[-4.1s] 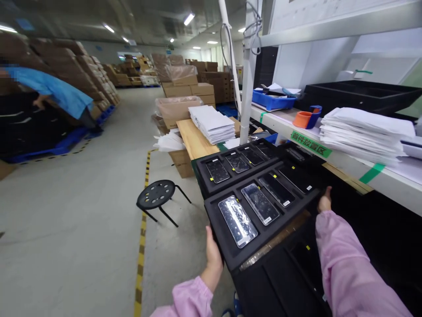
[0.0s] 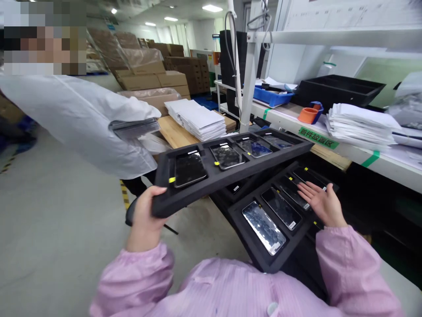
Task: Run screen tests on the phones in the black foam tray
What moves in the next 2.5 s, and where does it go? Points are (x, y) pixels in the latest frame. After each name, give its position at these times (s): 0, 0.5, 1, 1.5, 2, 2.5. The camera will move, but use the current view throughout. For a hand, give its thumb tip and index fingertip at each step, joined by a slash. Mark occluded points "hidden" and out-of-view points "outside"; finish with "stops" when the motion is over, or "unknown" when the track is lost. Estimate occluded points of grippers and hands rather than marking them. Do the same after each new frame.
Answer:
black foam tray with four phones: hidden (252, 221) (273, 196) (259, 161) (250, 161) (249, 164)
right hand: (330, 181)/(307, 182) (281, 190)/(263, 193) (289, 186)/(285, 186) (268, 159)/(266, 162) (257, 160)/(255, 163) (256, 163)/(254, 165)

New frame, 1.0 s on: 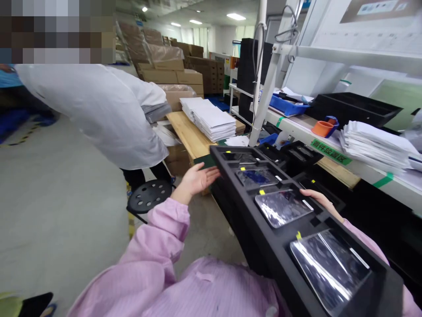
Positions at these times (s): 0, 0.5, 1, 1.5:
black foam tray with four phones: (277, 203) (265, 167) (257, 165) (256, 168)
left hand: (206, 165)/(218, 166) (222, 185)/(225, 187) unknown
right hand: (298, 194)/(294, 194) (277, 166)/(274, 168) (266, 165)/(263, 167) (265, 167)/(262, 170)

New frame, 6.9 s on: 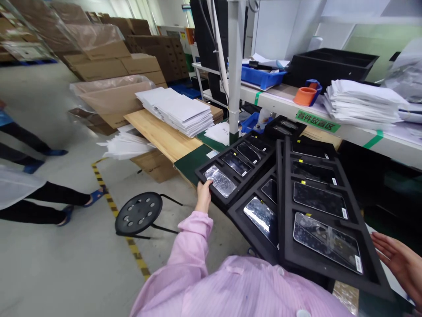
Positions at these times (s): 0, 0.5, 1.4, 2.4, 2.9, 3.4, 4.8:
black foam tray with four phones: (262, 211) (262, 211) (262, 211) (262, 211) (262, 211) (279, 203) (234, 162)
black foam tray with four phones: (316, 203) (319, 203) (311, 202) (236, 160) (236, 160) (236, 160) hidden

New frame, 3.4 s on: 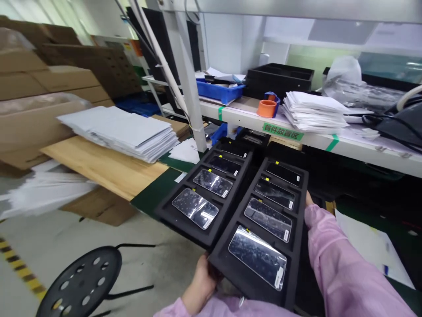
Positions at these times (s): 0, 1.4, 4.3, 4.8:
black foam tray with four phones: (267, 225) (207, 195) hidden hidden
black foam tray with four phones: hidden (287, 235) hidden (199, 177)
left hand: (216, 249)/(221, 245) (250, 238)/(233, 231) unknown
right hand: (300, 180)/(296, 180) (318, 204)/(302, 211) unknown

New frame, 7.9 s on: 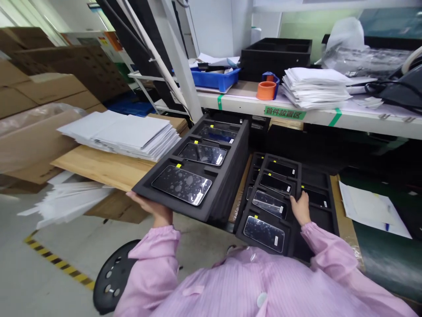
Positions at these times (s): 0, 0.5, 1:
black foam tray with four phones: (272, 203) (263, 196) (263, 197)
right hand: (287, 189)/(293, 184) (283, 187)/(286, 183) (280, 189)/(281, 186)

